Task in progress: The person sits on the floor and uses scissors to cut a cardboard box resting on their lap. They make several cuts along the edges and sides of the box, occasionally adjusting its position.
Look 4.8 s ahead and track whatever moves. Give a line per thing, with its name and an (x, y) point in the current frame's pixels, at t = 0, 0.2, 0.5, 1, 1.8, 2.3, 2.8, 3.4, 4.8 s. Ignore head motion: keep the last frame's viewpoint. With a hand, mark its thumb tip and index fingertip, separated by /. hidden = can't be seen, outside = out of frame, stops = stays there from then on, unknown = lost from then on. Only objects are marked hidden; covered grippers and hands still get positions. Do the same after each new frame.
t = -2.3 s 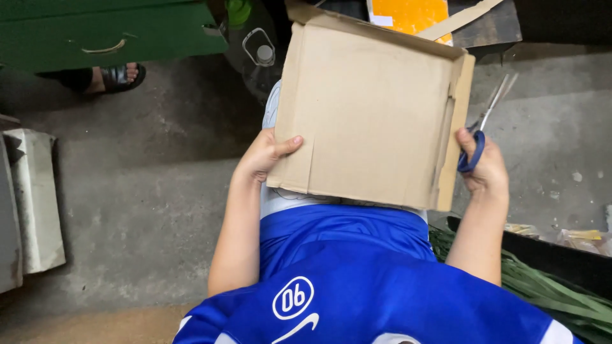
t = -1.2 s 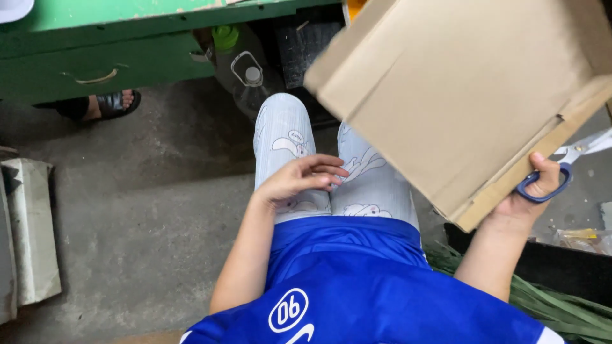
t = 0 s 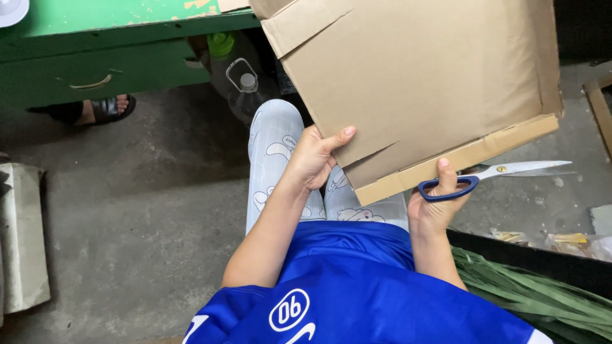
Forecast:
flat brown cardboard box: (416, 72) (427, 67) (437, 64) (430, 66) (448, 53) (422, 47) (401, 46) (378, 43) (438, 118)
blue-handled scissors: (490, 174) (500, 173) (513, 176) (502, 169) (521, 189) (421, 182) (407, 178) (399, 177) (518, 173)
left hand: (356, 125)/(355, 119) (363, 124)/(360, 121) (373, 135)/(376, 130) (374, 157)/(372, 133) (378, 127)/(378, 110) (362, 103)/(365, 98) (367, 115)/(374, 111) (355, 119)/(367, 112) (359, 135)/(340, 129)
right hand: (442, 151)/(466, 149) (451, 152)/(472, 149) (465, 150)/(483, 146) (457, 149)/(472, 147) (483, 170)/(497, 180) (417, 192)/(403, 197) (405, 185)/(386, 193) (392, 181)/(377, 191) (483, 166)/(495, 154)

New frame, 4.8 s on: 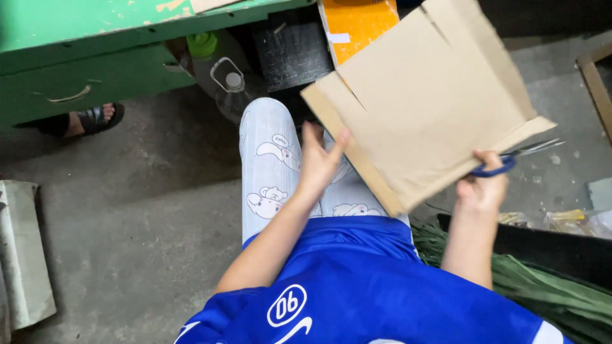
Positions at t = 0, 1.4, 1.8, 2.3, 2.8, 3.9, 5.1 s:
flat brown cardboard box: (426, 107) (346, 70) (361, 76) (357, 74) (361, 75) (370, 75) (367, 76)
blue-handled scissors: (511, 157) (365, 185) (369, 172) (369, 187) (364, 184) (358, 177) (355, 167)
left hand: (346, 132)/(327, 126) (299, 102)/(289, 98) (312, 108)/(302, 100) (307, 106)/(295, 99) (310, 107)/(301, 99) (310, 104)/(302, 99) (312, 108)/(304, 104)
right hand: (475, 152)/(487, 139) (358, 193)/(370, 207) (359, 174)/(367, 190) (362, 190)/(372, 208) (355, 184)/(365, 205) (349, 184)/(363, 199) (343, 174)/(357, 187)

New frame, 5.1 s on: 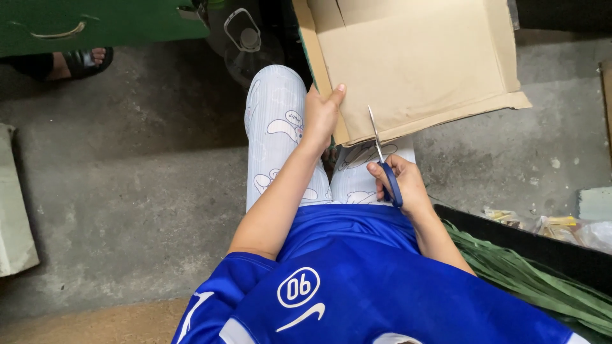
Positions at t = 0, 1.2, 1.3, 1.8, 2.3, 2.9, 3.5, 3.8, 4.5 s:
flat brown cardboard box: (409, 55) (423, 49) (434, 62) (445, 57) (435, 63) (431, 67) (432, 69) (435, 70) (445, 64)
blue-handled scissors: (382, 157) (380, 153) (381, 150) (386, 147) (384, 147) (381, 148) (380, 149) (384, 149) (382, 143)
left hand: (341, 84)/(331, 77) (350, 90)/(340, 79) (355, 97)/(347, 81) (359, 91)/(352, 76) (358, 93)/(353, 76) (356, 94)/(351, 79) (356, 96)/(350, 83) (358, 97)/(351, 83) (361, 99)/(356, 83)
right hand: (368, 162)/(380, 178) (369, 162)/(377, 173) (371, 162)/(372, 176) (377, 157)/(379, 172) (375, 158)/(377, 170) (372, 159)/(374, 168) stops

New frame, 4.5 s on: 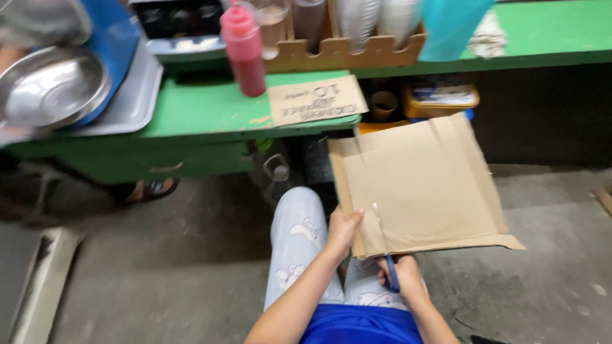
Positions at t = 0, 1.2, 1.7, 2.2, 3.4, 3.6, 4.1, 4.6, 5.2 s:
flat brown cardboard box: (421, 186) (437, 189) (438, 185) (441, 186) (418, 192) (418, 192) (420, 192) (426, 191) (432, 189)
left hand: (362, 210)/(358, 200) (369, 211)/(367, 201) (370, 209)/(368, 198) (374, 208)/(371, 196) (362, 208)/(360, 200) (361, 208)/(359, 200) (362, 208)/(360, 199) (363, 201)/(361, 194) (363, 201)/(361, 191)
right hand: (376, 257)/(379, 269) (378, 256)/(381, 271) (382, 253)/(388, 268) (387, 250)/(386, 257) (375, 251)/(376, 262) (373, 249)/(375, 259) (377, 251)/(375, 260) (382, 256)/(383, 263) (381, 253)/(388, 268)

